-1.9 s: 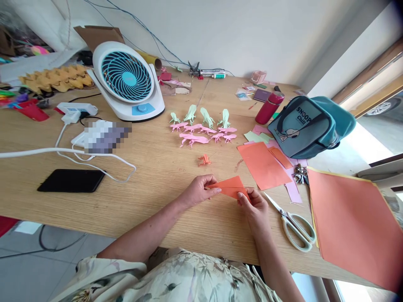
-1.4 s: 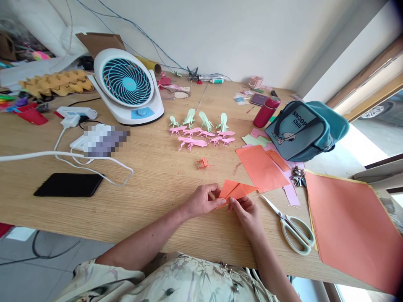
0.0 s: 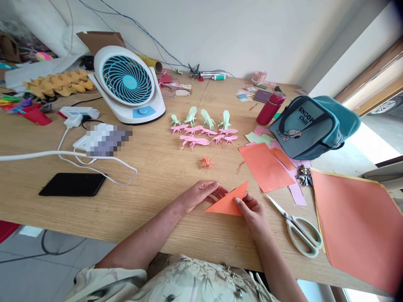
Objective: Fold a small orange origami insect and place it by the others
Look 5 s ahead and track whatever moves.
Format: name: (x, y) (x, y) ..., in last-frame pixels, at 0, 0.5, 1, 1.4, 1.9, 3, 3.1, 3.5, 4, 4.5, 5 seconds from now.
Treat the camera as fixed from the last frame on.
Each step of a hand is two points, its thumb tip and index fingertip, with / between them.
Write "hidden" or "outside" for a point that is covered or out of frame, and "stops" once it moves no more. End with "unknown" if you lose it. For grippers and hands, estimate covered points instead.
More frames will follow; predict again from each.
folded orange paper triangle: (230, 204) (229, 196) (228, 199) (229, 200) (231, 199) (236, 213) (235, 213) (235, 214) (233, 214) (234, 209) (232, 212)
left hand: (224, 186)/(230, 196) (229, 196)/(223, 203) (228, 196)/(227, 201) (225, 197)/(230, 199) (225, 197)/(225, 200) (238, 203)/(237, 207) (238, 204)/(236, 207) (238, 202)/(235, 206) (239, 205)/(233, 206) (236, 200)/(231, 200) (238, 204)/(235, 204)
right hand: (236, 198)/(233, 198) (231, 200)/(234, 205) (233, 197)/(235, 202) (231, 198)/(236, 201) (233, 199)/(236, 200) (247, 213)/(241, 212) (248, 215)/(240, 215) (249, 217)/(240, 216) (247, 216)/(235, 216) (255, 211)/(248, 202) (240, 208)/(238, 209)

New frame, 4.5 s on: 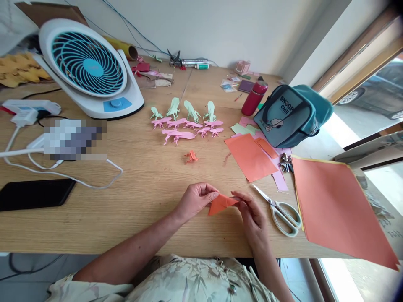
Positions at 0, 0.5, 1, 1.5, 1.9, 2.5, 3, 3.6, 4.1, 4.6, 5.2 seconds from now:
folded orange paper triangle: (220, 203) (219, 206) (222, 206) (223, 205) (223, 207) (228, 198) (225, 192) (222, 192) (222, 192) (222, 193) (222, 197)
left hand: (222, 194)/(218, 194) (224, 197)/(222, 198) (224, 201)/(222, 200) (223, 202)/(223, 201) (222, 202)/(224, 202) (225, 192)/(221, 196) (227, 198)/(223, 196) (228, 199)/(223, 197) (228, 199)/(224, 198) (229, 199)/(224, 200) (226, 206)/(222, 203)
right hand: (241, 203)/(234, 194) (227, 201)/(225, 202) (229, 201)/(227, 200) (230, 200)/(227, 199) (226, 201)/(224, 201) (228, 202)/(228, 196) (227, 203)/(227, 208) (233, 201)/(232, 205) (233, 199)/(232, 207) (231, 200)/(230, 207) (230, 202)/(232, 210)

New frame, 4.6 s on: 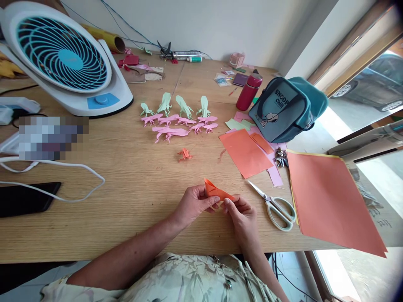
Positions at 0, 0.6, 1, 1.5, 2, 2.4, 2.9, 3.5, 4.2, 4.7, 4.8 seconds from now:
folded orange paper triangle: (216, 192) (216, 196) (213, 196) (205, 189) (204, 189) (211, 184) (211, 182) (215, 184) (210, 180) stops
left hand: (223, 199)/(218, 199) (220, 207)/(216, 202) (221, 208)/(214, 204) (216, 198)/(214, 198) (217, 195)/(213, 198) (215, 193)/(210, 193) (209, 185)/(204, 179) (210, 186)/(208, 184) (208, 182)/(201, 190) stops
right hand: (225, 199)/(225, 206) (225, 202)/(227, 209) (222, 202)/(223, 208) (215, 195)/(216, 201) (216, 193)/(216, 200) (219, 191)/(221, 198) (214, 194)/(217, 201) (214, 194)/(217, 201) (214, 193)/(211, 198) (215, 191)/(211, 195) (215, 191)/(212, 195)

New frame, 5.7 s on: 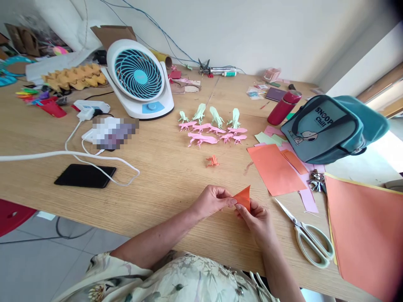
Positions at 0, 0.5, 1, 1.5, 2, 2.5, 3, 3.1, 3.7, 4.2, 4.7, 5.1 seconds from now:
folded orange paper triangle: (243, 199) (241, 200) (240, 199) (238, 197) (238, 198) (236, 201) (234, 202) (234, 202) (231, 208) stops

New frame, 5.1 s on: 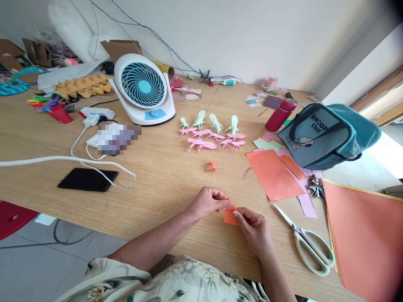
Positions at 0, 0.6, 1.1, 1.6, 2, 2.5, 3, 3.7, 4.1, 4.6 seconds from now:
folded orange paper triangle: (230, 214) (239, 206) (240, 219) (237, 226) (238, 229) (234, 227) (238, 220) (236, 214) (232, 206) (233, 208)
left hand: (237, 204)/(228, 205) (238, 208)/(232, 209) (236, 215)/(226, 218) (232, 220)/(226, 222) (233, 219)/(227, 221) (234, 216)/(231, 220) (237, 208)/(230, 213) (234, 203)/(228, 207) (231, 195)/(227, 201) (231, 195)/(230, 201)
right hand: (233, 212)/(228, 216) (241, 208)/(235, 212) (237, 210)/(238, 219) (255, 207)/(249, 210) (239, 214)/(239, 220) (238, 212)/(238, 217) (245, 208)/(245, 213) (250, 206)/(243, 219) (243, 209)/(238, 221) (253, 208)/(249, 221)

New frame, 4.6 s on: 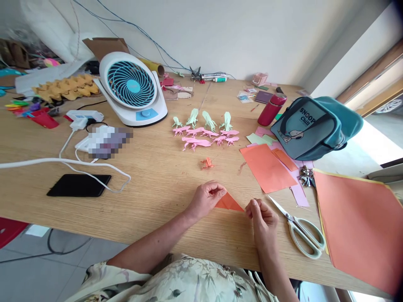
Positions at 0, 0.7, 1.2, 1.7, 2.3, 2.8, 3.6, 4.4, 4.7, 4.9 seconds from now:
folded orange paper triangle: (229, 203) (233, 207) (235, 206) (231, 207) (225, 215) (224, 217) (224, 213) (226, 216) stops
left hand: (227, 191)/(226, 197) (230, 199)/(228, 204) (227, 195)/(227, 201) (222, 199)/(227, 199) (224, 206)/(225, 207) (221, 205)/(224, 209) (217, 205)/(220, 210) (226, 213)/(226, 212) stops
right hand: (249, 201)/(245, 214) (238, 203)/(238, 210) (241, 200)/(239, 203) (236, 204)/(234, 197) (231, 210)/(230, 212) (232, 213)/(229, 216) (228, 210)/(223, 213) (232, 207)/(233, 213) (238, 207)/(239, 212) (236, 206)/(237, 210)

